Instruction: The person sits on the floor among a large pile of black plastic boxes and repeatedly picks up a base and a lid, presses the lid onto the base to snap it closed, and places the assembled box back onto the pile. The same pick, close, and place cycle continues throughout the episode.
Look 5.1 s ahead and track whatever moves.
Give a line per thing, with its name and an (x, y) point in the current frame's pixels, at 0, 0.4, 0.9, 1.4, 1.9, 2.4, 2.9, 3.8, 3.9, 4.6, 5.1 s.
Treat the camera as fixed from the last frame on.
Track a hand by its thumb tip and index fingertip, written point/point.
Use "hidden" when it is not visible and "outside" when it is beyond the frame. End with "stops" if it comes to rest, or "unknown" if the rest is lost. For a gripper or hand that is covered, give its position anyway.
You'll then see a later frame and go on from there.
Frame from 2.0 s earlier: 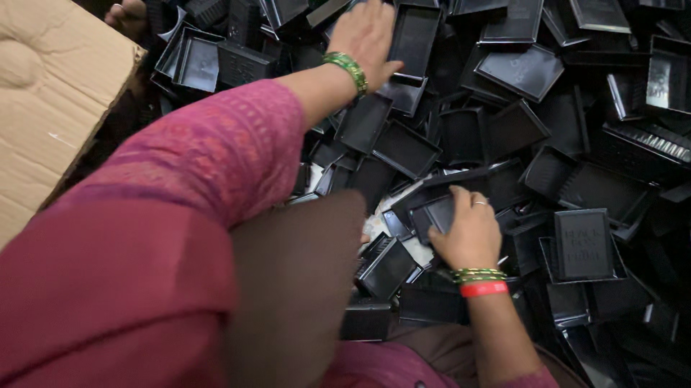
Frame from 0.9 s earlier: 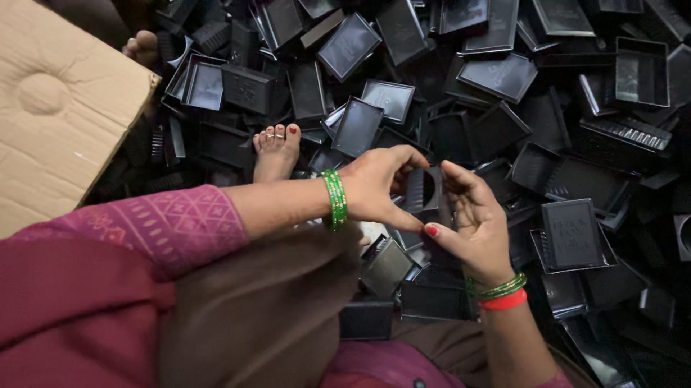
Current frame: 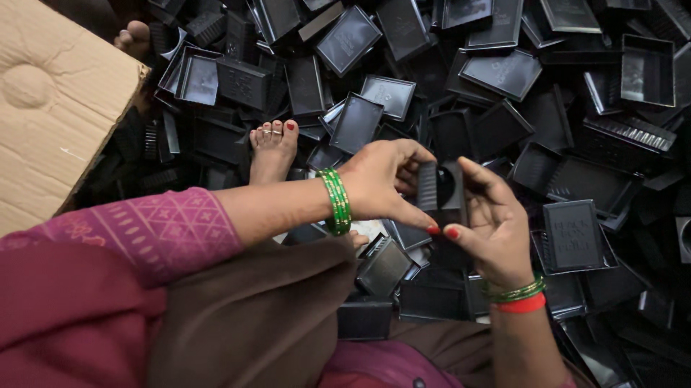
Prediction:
black plastic lid: (457, 213) (451, 213) (455, 224) (354, 277) (347, 279) stops
black ribbed box base: (434, 196) (433, 200) (442, 219) (356, 287) hidden hidden hidden hidden hidden hidden hidden
black ribbed box base: hidden hidden hidden hidden (425, 211) (440, 186) (437, 196) (455, 196) (461, 195) (458, 193) (471, 197)
black plastic lid: hidden hidden hidden (367, 185) (370, 189) (399, 191) (409, 202) (423, 204) (428, 202) (436, 196) (461, 194)
left hand: (428, 227)/(429, 166) (429, 232)/(433, 171) (441, 230)/(451, 173) (344, 262)/(360, 243) (369, 174)/(353, 165) (406, 174)/(382, 172) (416, 203)/(392, 186) (439, 223)/(428, 177) (441, 221)/(429, 176) (452, 232)/(435, 178) (496, 204)/(449, 183)
right hand: (448, 232)/(466, 163) (444, 234)/(455, 167) (468, 200)/(449, 176) (399, 220)/(398, 225) (450, 198)/(456, 192) (440, 193)/(458, 176) (452, 196)/(437, 170) (490, 208)/(458, 167) (493, 210)/(471, 165) (494, 207)/(469, 167) (498, 219)/(463, 183)

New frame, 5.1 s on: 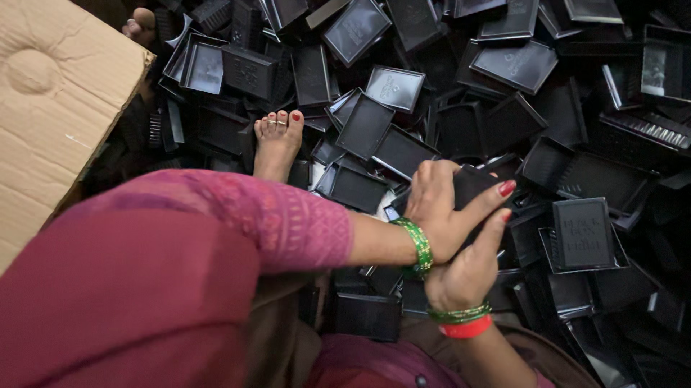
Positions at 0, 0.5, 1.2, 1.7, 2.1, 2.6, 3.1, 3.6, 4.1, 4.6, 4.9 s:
black ribbed box base: (479, 192) (453, 200) (301, 280) (301, 280) (301, 280) (301, 280) hidden hidden hidden hidden hidden
black plastic lid: (468, 189) (447, 191) (301, 283) hidden hidden hidden hidden hidden hidden hidden hidden
black plastic lid: hidden hidden hidden (476, 190) (475, 179) (480, 197) (508, 182) (474, 172) (460, 193) stops
glossy black plastic lid: hidden hidden hidden hidden (403, 178) (448, 174) (418, 125) hidden hidden hidden hidden
black ribbed box base: hidden hidden hidden hidden hidden hidden (421, 208) (440, 166) (436, 181) stops
left hand: (503, 199)/(456, 178) (467, 144)/(431, 168) (359, 215)/(370, 184) (357, 195)/(357, 190) (395, 185)/(390, 173) (442, 155)/(432, 159) (393, 212)/(432, 163) (431, 191)/(444, 139) (432, 216)/(438, 156) (435, 224)/(439, 165) (437, 222)/(436, 165)
right hand: (506, 214)/(471, 177) (466, 187)/(462, 169) (421, 206)/(417, 190) (489, 168)/(492, 169) (526, 161)/(479, 147) (521, 165)/(479, 156) (552, 160)/(508, 157) (464, 194)/(483, 143) (448, 230)/(458, 162) stops

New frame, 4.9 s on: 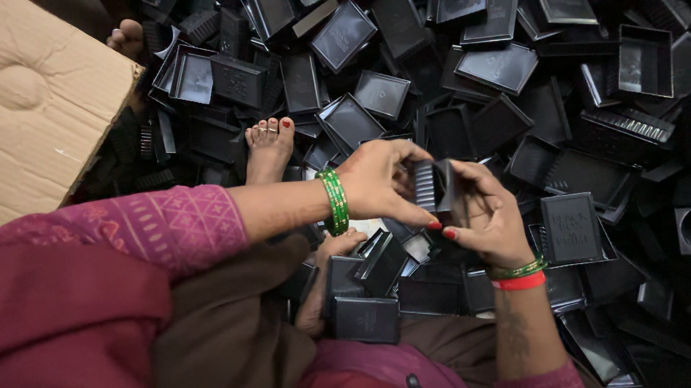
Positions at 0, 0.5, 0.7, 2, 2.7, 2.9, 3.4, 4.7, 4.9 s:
black ribbed box base: hidden hidden hidden hidden (432, 199) (433, 195) (498, 177) (602, 171) (554, 179)
black plastic lid: hidden hidden hidden hidden (383, 132) (371, 117) hidden hidden hidden
black plastic lid: hidden hidden hidden hidden hidden hidden hidden (578, 158) (522, 177)
left hand: (429, 223)/(427, 167) (432, 227)/(435, 168) (433, 229)/(438, 169) (344, 244)/(343, 227) (376, 146)/(357, 115) (367, 126)/(345, 104) (424, 131)/(442, 79) (622, 155)/(569, 129) (574, 106)/(531, 115)
right hand: (445, 233)/(451, 163) (448, 235)/(454, 163) (449, 236)/(453, 165) (408, 213)/(402, 202) (447, 185)/(458, 178) (448, 185)/(455, 167) (575, 176)/(495, 137) (626, 170)/(611, 147) (576, 168)/(568, 136)

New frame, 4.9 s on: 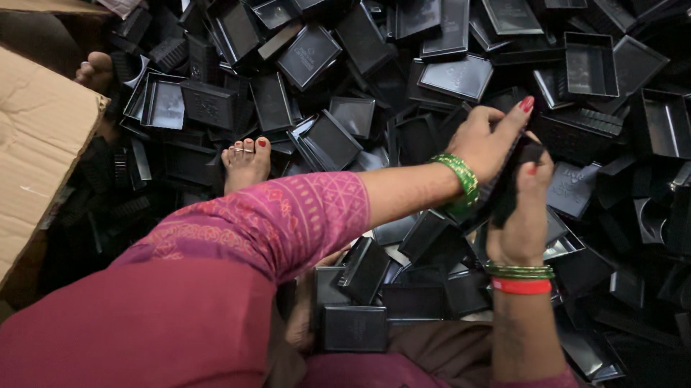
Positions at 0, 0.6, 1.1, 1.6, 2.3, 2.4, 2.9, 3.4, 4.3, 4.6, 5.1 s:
black ribbed box base: (518, 178) (536, 178) (532, 194) (328, 302) hidden hidden hidden hidden hidden hidden hidden
black plastic lid: (491, 178) (520, 182) (525, 183) (325, 293) hidden hidden hidden hidden hidden hidden hidden
black ribbed box base: hidden hidden hidden (525, 216) (535, 179) (540, 181) (500, 189) (504, 165) (457, 180) (380, 270) (315, 314)
black plastic lid: hidden hidden hidden (425, 234) (438, 250) (435, 251) (495, 168) (494, 155) (453, 172) (380, 263) (313, 308)
left hand: (529, 108)/(495, 119) (537, 134)/(519, 127) (545, 187)/(517, 169) (347, 312)/(352, 288) (433, 228)/(432, 225) (437, 228)/(429, 214) (528, 156)/(483, 157) (530, 151)/(492, 136) (475, 130)/(434, 144) (436, 239)/(414, 225) (459, 218)/(448, 203)
right hand: (535, 166)/(526, 137) (550, 169)/(539, 140) (581, 171)/(551, 169) (511, 196)/(546, 180) (516, 188)/(568, 162) (518, 190)/(568, 164) (514, 167)/(523, 149) (516, 174)/(519, 146) (448, 187)/(470, 170) (427, 241)/(417, 209) (420, 232)/(418, 221)

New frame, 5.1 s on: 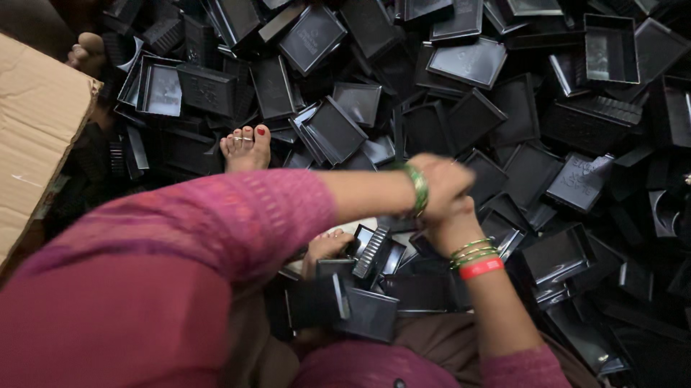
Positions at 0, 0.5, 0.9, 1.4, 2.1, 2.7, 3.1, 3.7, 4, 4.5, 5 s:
black ribbed box base: (596, 123) (603, 130) (618, 124) (407, 178) (406, 206) (390, 192) (403, 205) (394, 222) (341, 269) hidden hidden
black plastic lid: hidden hidden hidden (472, 185) (434, 200) (416, 196) (420, 217) (403, 227) (349, 259) hidden hidden
black ribbed box base: hidden hidden hidden hidden (511, 135) (511, 135) (511, 135) (511, 135) (511, 135) (511, 135) (525, 160)
left hand: (465, 210)/(454, 194) (588, 144)/(613, 120) (587, 156)/(622, 68) (397, 219)/(390, 157) (405, 224)/(413, 171) (402, 213)/(405, 202) (405, 230)/(412, 209) (387, 216)/(380, 212) (335, 263)/(334, 240) (387, 208)/(378, 186) (437, 218)/(438, 215)
right hand: (424, 223)/(422, 213) (394, 230)/(388, 217) (425, 223)/(432, 212) (517, 180)/(457, 158) (426, 214)/(419, 163) (391, 231)/(426, 153) (442, 194)/(421, 179) (416, 193)/(417, 196) (373, 233)/(374, 220) (475, 182)/(482, 172) (546, 157)/(564, 140)

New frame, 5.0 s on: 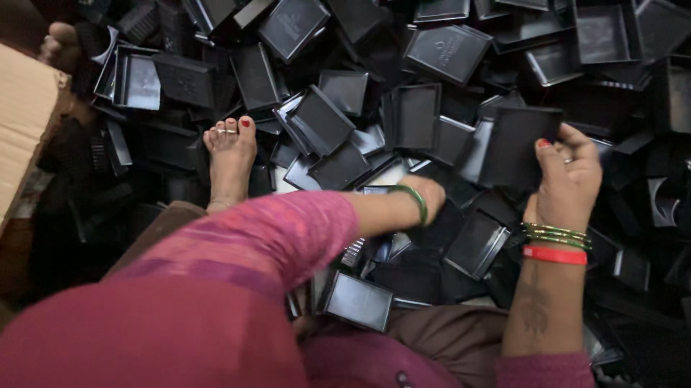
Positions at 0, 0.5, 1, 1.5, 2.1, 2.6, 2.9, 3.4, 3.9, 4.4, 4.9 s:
black ribbed box base: (516, 148) (576, 152) (602, 159) (617, 160) (613, 144) (622, 141) (602, 142) (561, 152) hidden hidden hidden
black plastic lid: hidden hidden (487, 190) (535, 116) (569, 158) (578, 158) (570, 151) (548, 145) hidden hidden hidden
black embossed box piece: hidden hidden hidden hidden hidden hidden hidden hidden (582, 153) (566, 146) (527, 132)
black plastic lid: hidden (476, 170) (476, 170) (476, 170) (476, 170) (476, 170) (476, 170) (476, 170) (476, 170) (480, 167) (501, 135)
left hand: (432, 207)/(433, 204) (472, 239)/(456, 222) (506, 168)/(500, 182) (537, 90)/(563, 104) (584, 161)/(572, 106) (587, 171)/(577, 111) (576, 166)/(565, 112) (560, 162)/(527, 145) (354, 301)/(353, 278) (507, 174)/(508, 147) (554, 102)/(515, 68)
right hand: (541, 143)/(559, 125) (671, 157)/(617, 102) (677, 161)/(622, 122) (667, 167)/(633, 121) (623, 157)/(615, 121) (613, 160)/(623, 128) (630, 162)/(614, 122) (601, 150)/(563, 153) (516, 168)/(537, 138) (548, 156)/(563, 141) (544, 134)/(531, 119)

